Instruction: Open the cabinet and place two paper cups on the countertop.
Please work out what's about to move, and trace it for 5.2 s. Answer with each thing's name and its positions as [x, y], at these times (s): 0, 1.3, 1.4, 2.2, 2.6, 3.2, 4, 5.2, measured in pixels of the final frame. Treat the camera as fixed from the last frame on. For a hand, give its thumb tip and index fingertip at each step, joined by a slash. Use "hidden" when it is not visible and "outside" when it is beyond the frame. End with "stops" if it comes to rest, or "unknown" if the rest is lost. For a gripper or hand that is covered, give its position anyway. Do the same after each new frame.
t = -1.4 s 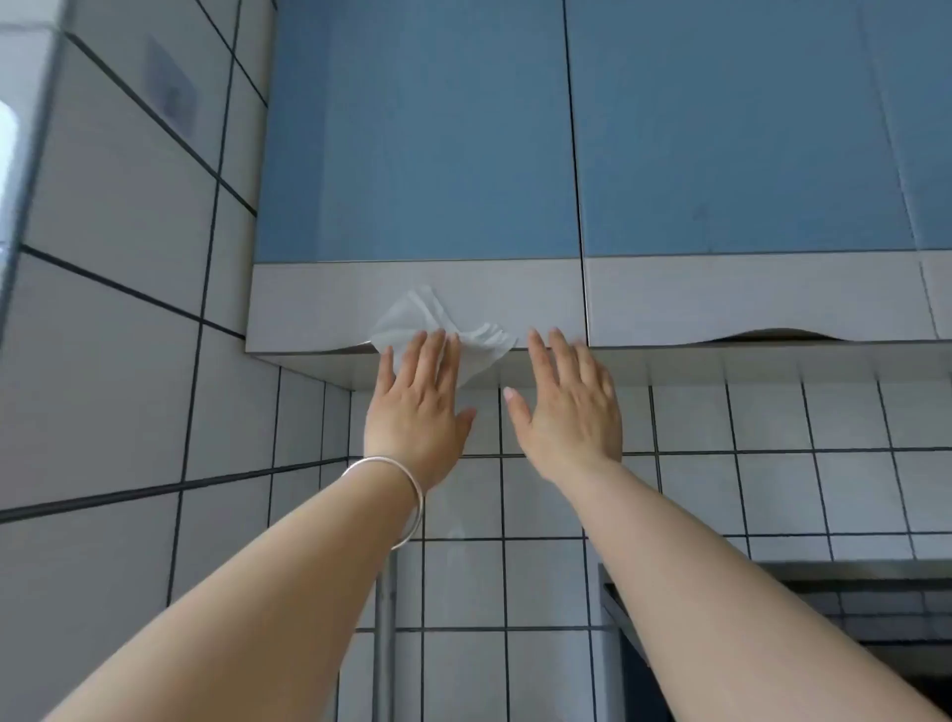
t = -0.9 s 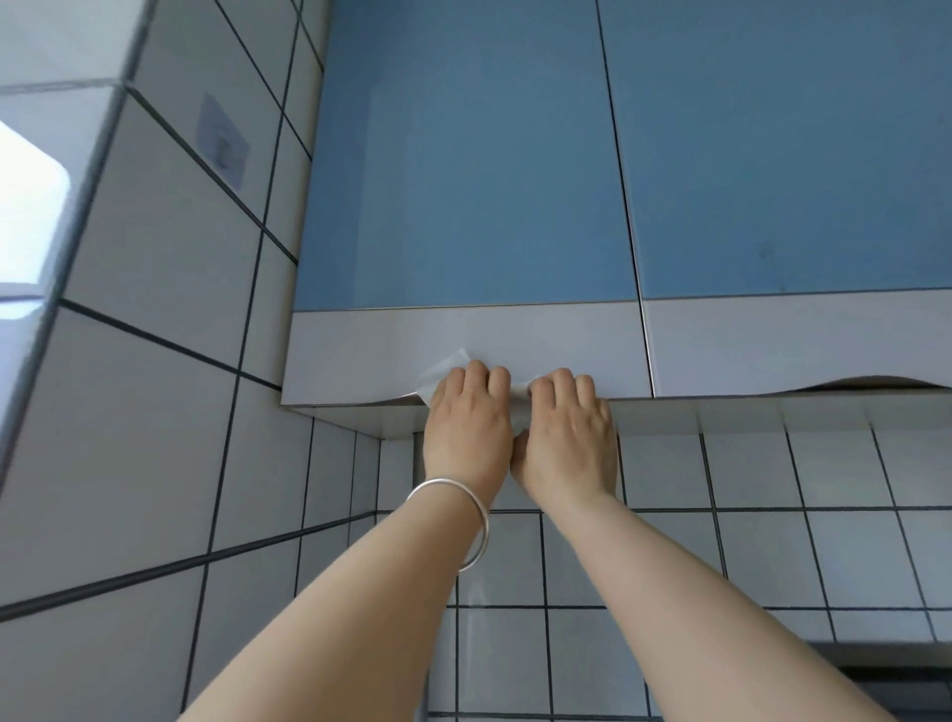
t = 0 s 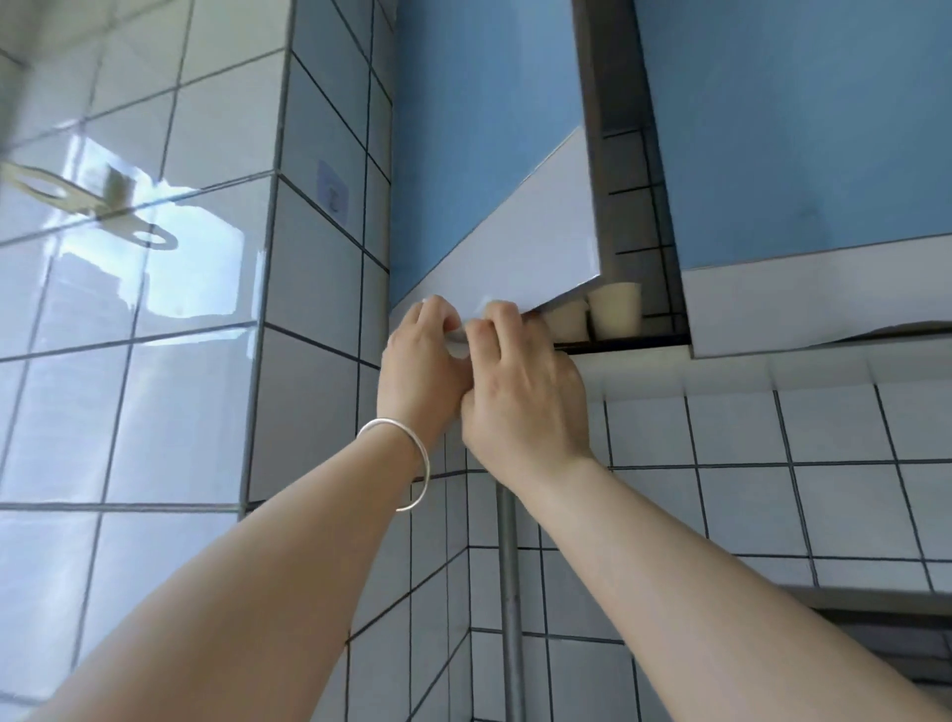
blue cabinet door: [491, 149] [260, 107] [263, 111] [278, 234] [278, 234] [278, 234] [278, 234] hidden
tan paper cup: hidden [443, 327] [443, 327] [443, 327] [450, 329] [444, 299] [430, 635] hidden
tan paper cup: hidden [495, 323] [495, 323] [495, 323] [492, 322] [495, 292] [522, 608] hidden
left hand: [470, 330]/[458, 335] [298, 328]/[275, 333] [299, 333]/[251, 325] [472, 333]/[445, 310] [475, 328]/[428, 309] [475, 297]/[420, 271] [480, 649]/[421, 562] unknown
right hand: [492, 391]/[486, 349] [295, 414]/[305, 327] [302, 412]/[305, 324] [533, 335]/[537, 312] [502, 338]/[527, 313] [490, 300]/[522, 281] [471, 607]/[509, 573] unknown

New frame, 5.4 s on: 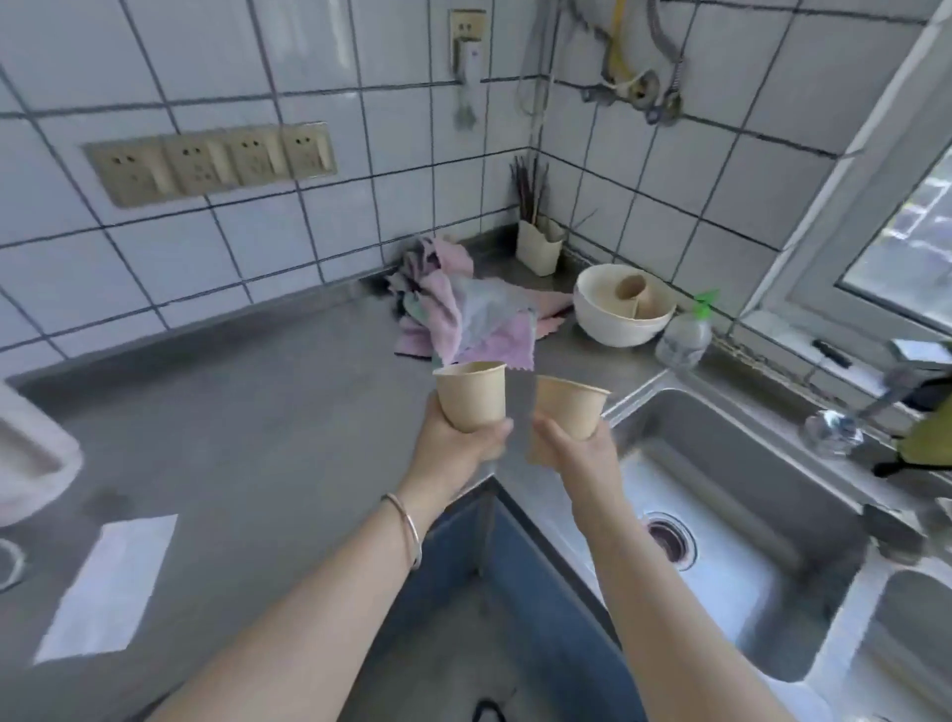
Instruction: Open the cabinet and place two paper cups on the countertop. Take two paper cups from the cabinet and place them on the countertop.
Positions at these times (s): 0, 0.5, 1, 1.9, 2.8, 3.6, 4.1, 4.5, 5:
tan paper cup: [473, 402] [271, 365] [172, 371] [168, 359] [163, 354] [163, 354] hidden hidden hidden
tan paper cup: [565, 415] [332, 338] [229, 334] [221, 335] [215, 337] [215, 337] hidden hidden hidden
left hand: [513, 427]/[479, 398] [301, 367]/[270, 361] [200, 366]/[176, 374] [198, 368]/[163, 363] [211, 382]/[180, 380] [396, 391]/[397, 377] [803, 686]/[812, 656] unknown
right hand: [527, 415]/[544, 414] [299, 348]/[326, 349] [203, 346]/[239, 345] [211, 360]/[234, 338] [245, 363]/[265, 353] [428, 398]/[436, 400] outside unknown

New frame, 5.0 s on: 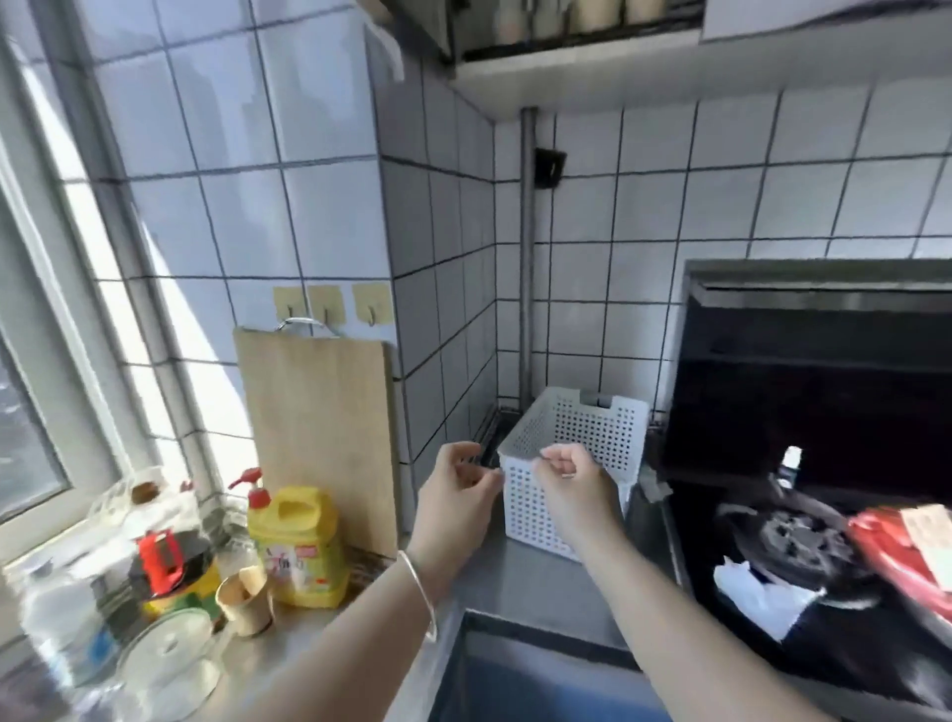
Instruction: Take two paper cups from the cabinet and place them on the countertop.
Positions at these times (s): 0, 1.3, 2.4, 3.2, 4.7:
tan paper cup: [597, 13] outside [525, 42] outside hidden
tan paper cup: [644, 10] outside [579, 50] outside hidden
left hand: [497, 461]/[480, 441] outside [553, 25]/[502, 5] outside unknown
right hand: [536, 455]/[538, 452] [626, 10]/outside [538, 55]/[564, 33] outside unknown

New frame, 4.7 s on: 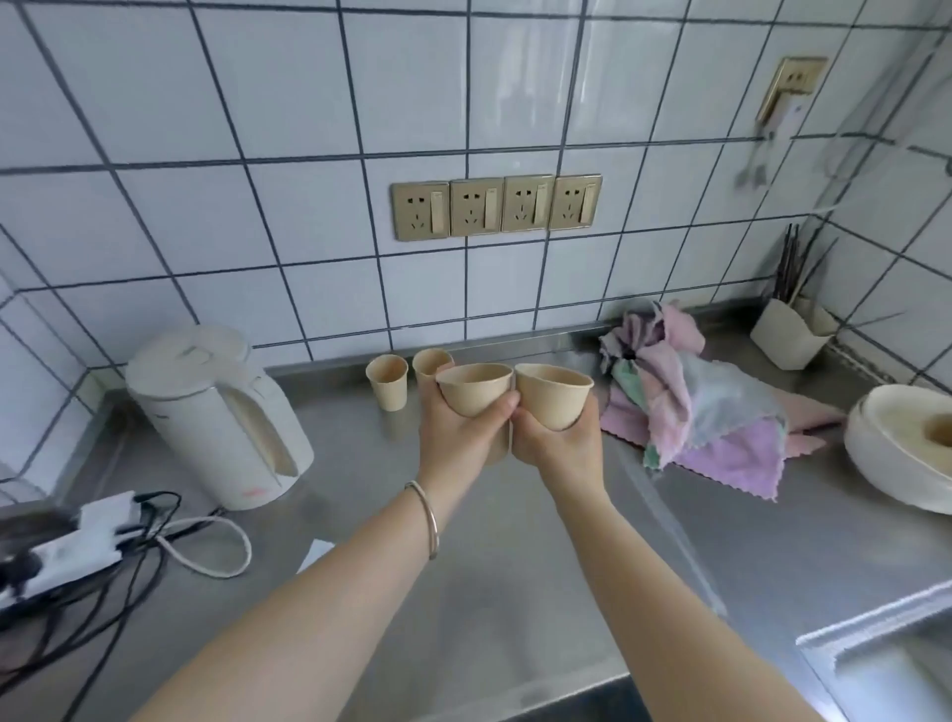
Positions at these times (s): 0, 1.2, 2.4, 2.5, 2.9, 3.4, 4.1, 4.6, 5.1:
tan paper cup: [476, 399] [483, 363] [479, 364] [479, 364] [479, 364] hidden hidden hidden hidden
tan paper cup: [550, 402] [530, 357] [522, 359] [522, 359] [522, 359] hidden hidden hidden hidden
left hand: [517, 390]/[473, 374] [505, 372]/[472, 354] [487, 404]/[484, 390] [491, 400]/[489, 391] [570, 404]/[573, 394] outside unknown
right hand: [510, 406]/[545, 385] [516, 373]/[535, 353] [544, 390]/[563, 372] [553, 391]/[569, 375] [637, 450]/[656, 439] outside unknown

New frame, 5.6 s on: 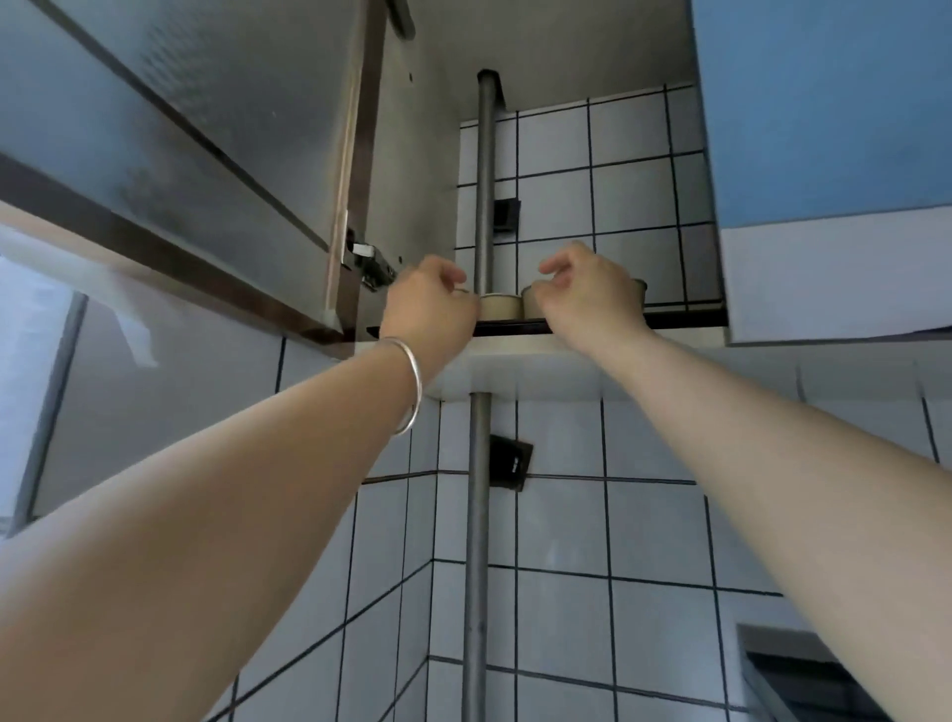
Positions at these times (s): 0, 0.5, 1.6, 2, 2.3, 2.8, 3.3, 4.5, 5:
tan paper cup: hidden hidden [449, 271] [446, 245] [420, 269] [134, 504] hidden hidden hidden
tan paper cup: [498, 307] [498, 307] [487, 264] [510, 239] [505, 267] [362, 491] hidden hidden hidden
left hand: [468, 292]/[464, 274] [469, 290]/[442, 278] [472, 236]/[411, 211] [469, 207]/[404, 196] [443, 226]/[403, 237] [252, 410]/[200, 395] unknown
right hand: [542, 277]/[540, 264] [494, 290]/[506, 271] [484, 224]/[485, 236] [504, 183]/[513, 184] [497, 206]/[540, 210] [296, 401]/[362, 414] unknown

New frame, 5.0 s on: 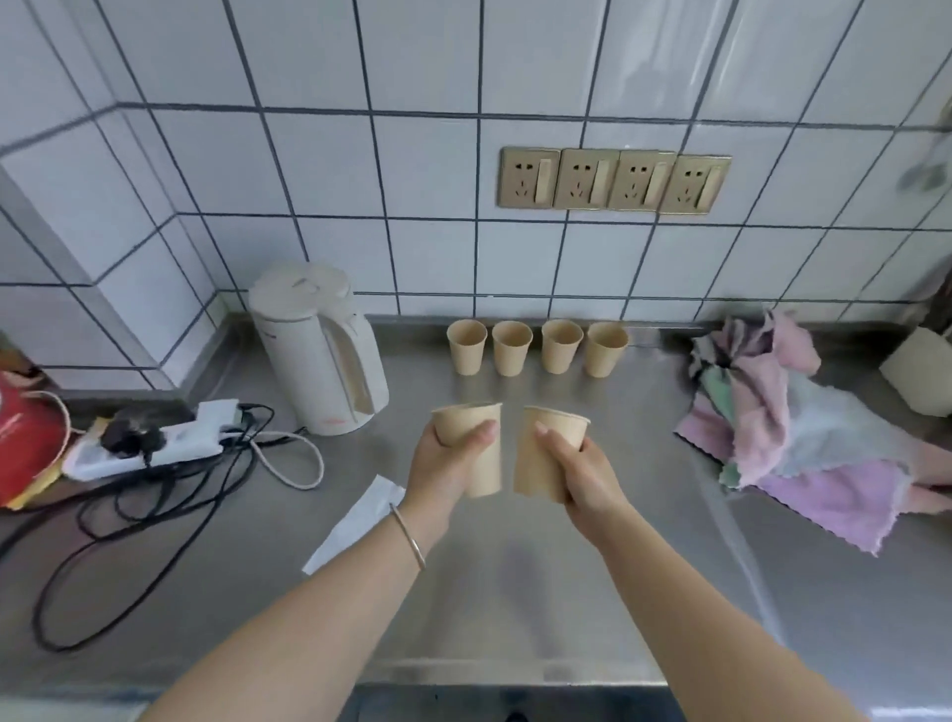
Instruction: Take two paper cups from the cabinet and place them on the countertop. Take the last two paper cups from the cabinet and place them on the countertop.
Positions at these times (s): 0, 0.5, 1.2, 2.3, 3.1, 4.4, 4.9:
tan paper cup: [470, 445] [462, 378] [463, 374] [467, 369] hidden hidden hidden
tan paper cup: [549, 451] [521, 359] [510, 360] [511, 373] hidden hidden hidden
left hand: [498, 422]/[479, 417] [491, 375]/[459, 366] [487, 391]/[456, 361] [484, 411]/[463, 398] outside unknown
right hand: [530, 425]/[531, 429] [501, 376]/[521, 359] [491, 386]/[517, 361] [528, 418]/[553, 405] outside unknown

